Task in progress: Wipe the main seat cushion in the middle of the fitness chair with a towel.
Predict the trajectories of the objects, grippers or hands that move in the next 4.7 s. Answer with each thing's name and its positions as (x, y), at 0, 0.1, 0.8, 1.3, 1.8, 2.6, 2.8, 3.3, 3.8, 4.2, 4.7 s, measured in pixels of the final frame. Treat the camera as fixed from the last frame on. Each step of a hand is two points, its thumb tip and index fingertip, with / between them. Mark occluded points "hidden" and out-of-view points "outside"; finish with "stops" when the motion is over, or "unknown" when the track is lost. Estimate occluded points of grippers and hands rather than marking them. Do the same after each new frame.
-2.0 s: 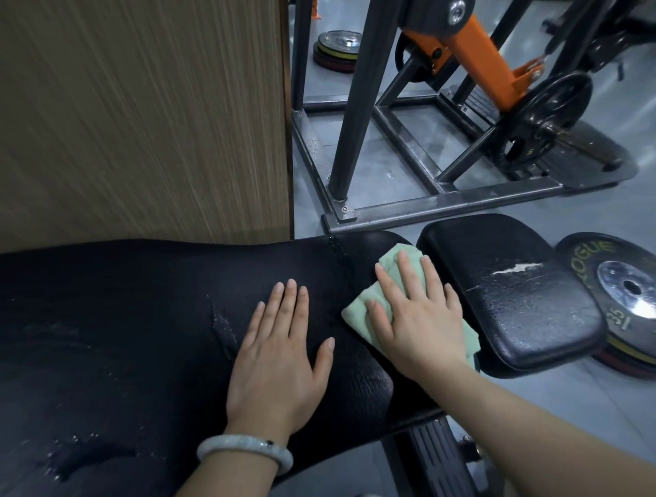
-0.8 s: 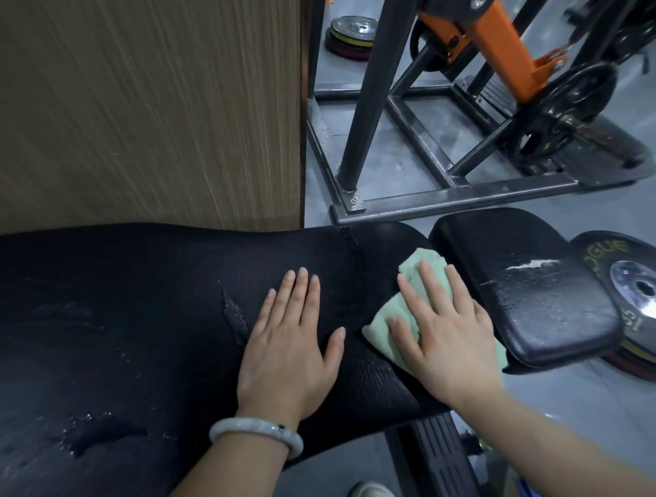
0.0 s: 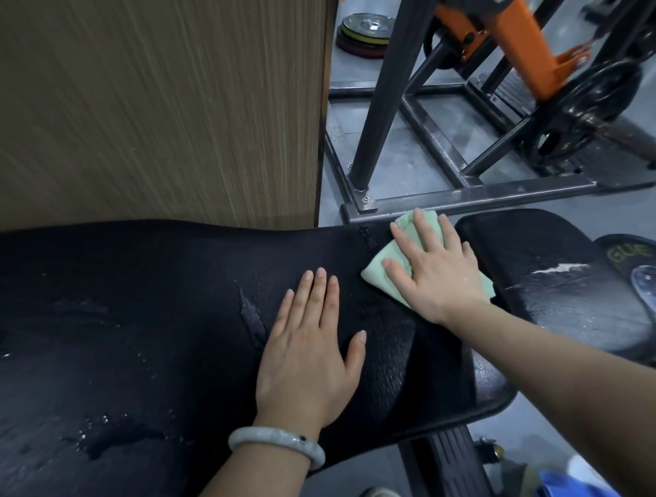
light green towel: (425, 263) (417, 255) (403, 259) (459, 355) (442, 285) (465, 346) (465, 347) (427, 261) (446, 320) (446, 322) (397, 249)
right hand: (389, 258)/(394, 219) (381, 245)/(388, 212) (369, 247)/(375, 213) (415, 348)/(416, 316) (406, 284)/(403, 241) (425, 339)/(429, 305) (420, 340)/(422, 305) (391, 256)/(391, 218) (405, 318)/(407, 290) (402, 316)/(405, 291) (362, 234)/(369, 205)

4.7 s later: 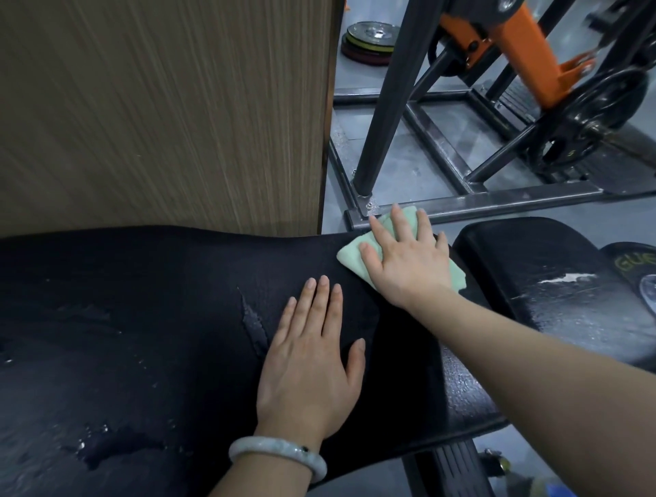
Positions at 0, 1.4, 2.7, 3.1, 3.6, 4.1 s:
light green towel: (401, 257) (405, 268) (450, 290) (452, 289) (449, 345) (399, 268)
left hand: (354, 336)/(326, 292) (354, 336)/(326, 294) (354, 337)/(328, 292) (354, 335)/(328, 290) (354, 334)/(326, 291) (324, 342)/(291, 299)
right hand: (366, 242)/(372, 213) (372, 252)/(372, 223) (417, 285)/(411, 247) (416, 281)/(417, 248) (404, 335)/(411, 310) (363, 251)/(373, 220)

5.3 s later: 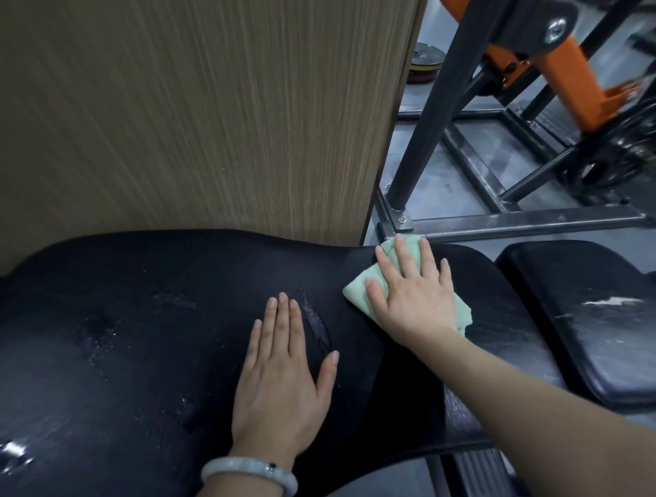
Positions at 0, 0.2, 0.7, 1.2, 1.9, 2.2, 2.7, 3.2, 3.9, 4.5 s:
light green towel: (407, 290) (401, 282) (423, 366) (401, 321) (387, 301) (412, 363) (399, 337) (375, 284) (409, 374) (396, 309)
right hand: (373, 276)/(380, 243) (368, 271)/(373, 237) (380, 368)/(385, 331) (362, 320)/(367, 293) (348, 298)/(352, 265) (371, 365)/(375, 327) (356, 338)/(361, 306) (341, 276)/(342, 241) (368, 366)/(375, 337) (360, 303)/(361, 263)

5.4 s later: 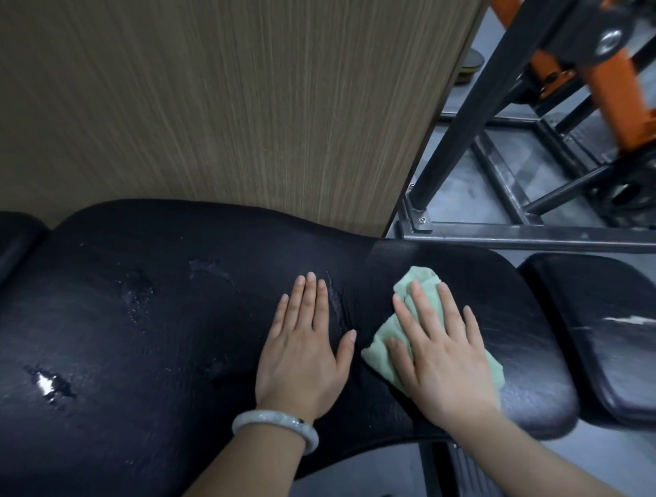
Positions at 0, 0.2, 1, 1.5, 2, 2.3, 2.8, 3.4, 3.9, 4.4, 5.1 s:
light green towel: (430, 339) (438, 376) (405, 296) (396, 275) (404, 334) (382, 356) (341, 308) (342, 334) (338, 350) (327, 306) (322, 256)
left hand: (349, 321)/(314, 288) (352, 326)/(318, 279) (348, 322)/(313, 288) (348, 323)/(313, 286) (346, 318)/(315, 290) (296, 331)/(269, 295) (231, 352)/(211, 310) stops
right hand: (394, 327)/(401, 305) (397, 364)/(404, 336) (370, 286)/(375, 250) (364, 263)/(369, 231) (365, 327)/(377, 302) (342, 333)/(359, 318) (303, 296)/(322, 251) (297, 329)/(320, 302) (293, 333)/(319, 306) (286, 304)/(299, 257) (287, 257)/(288, 222)

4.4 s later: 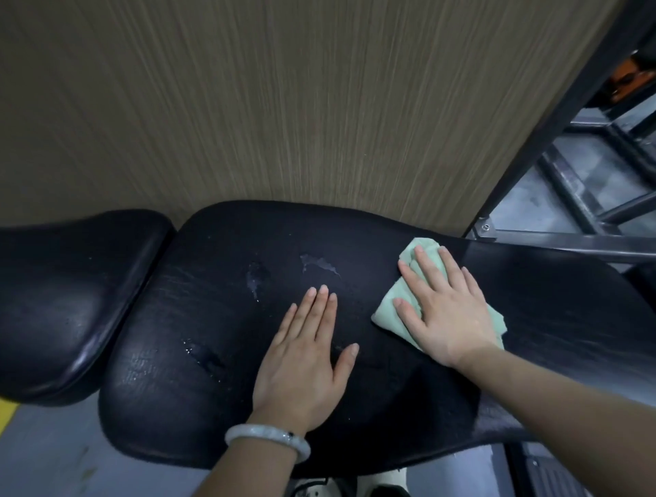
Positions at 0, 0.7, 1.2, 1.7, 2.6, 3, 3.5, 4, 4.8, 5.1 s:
light green towel: (437, 302) (425, 255) (431, 302) (427, 344) (415, 307) (426, 369) (407, 317) (412, 322) (420, 302) (423, 307)
right hand: (402, 297)/(401, 255) (396, 255)/(385, 223) (388, 308)/(385, 278) (383, 355)/(378, 315) (373, 319)/(374, 287) (380, 378)/(378, 335) (364, 330)/(363, 293) (368, 334)/(368, 298) (377, 301)/(379, 268) (382, 306)/(389, 279)

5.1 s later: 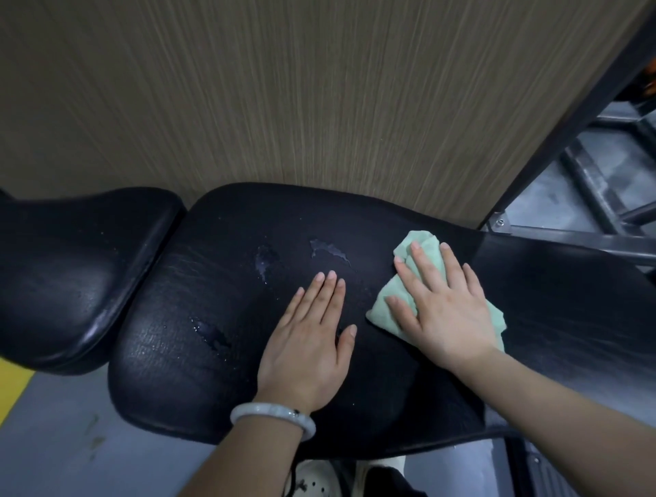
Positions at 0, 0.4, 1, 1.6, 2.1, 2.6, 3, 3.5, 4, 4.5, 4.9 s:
light green towel: (434, 297) (440, 358) (428, 276) (427, 269) (437, 359) (398, 289) (391, 274) (398, 334) (366, 258) (385, 299) (396, 338)
left hand: (352, 323)/(339, 272) (351, 320)/(338, 275) (352, 317)/(337, 283) (355, 320)/(340, 278) (351, 322)/(336, 271) (332, 330)/(327, 300) (299, 343)/(298, 306) (293, 340)/(295, 298) stops
right hand: (391, 294)/(399, 268) (392, 356)/(398, 322) (393, 275)/(388, 241) (394, 268)/(391, 236) (392, 358)/(393, 323) (355, 289)/(360, 261) (353, 273)/(357, 246) (351, 335)/(357, 303) (329, 259)/(329, 224) (343, 302)/(351, 277) (347, 346)/(348, 310)

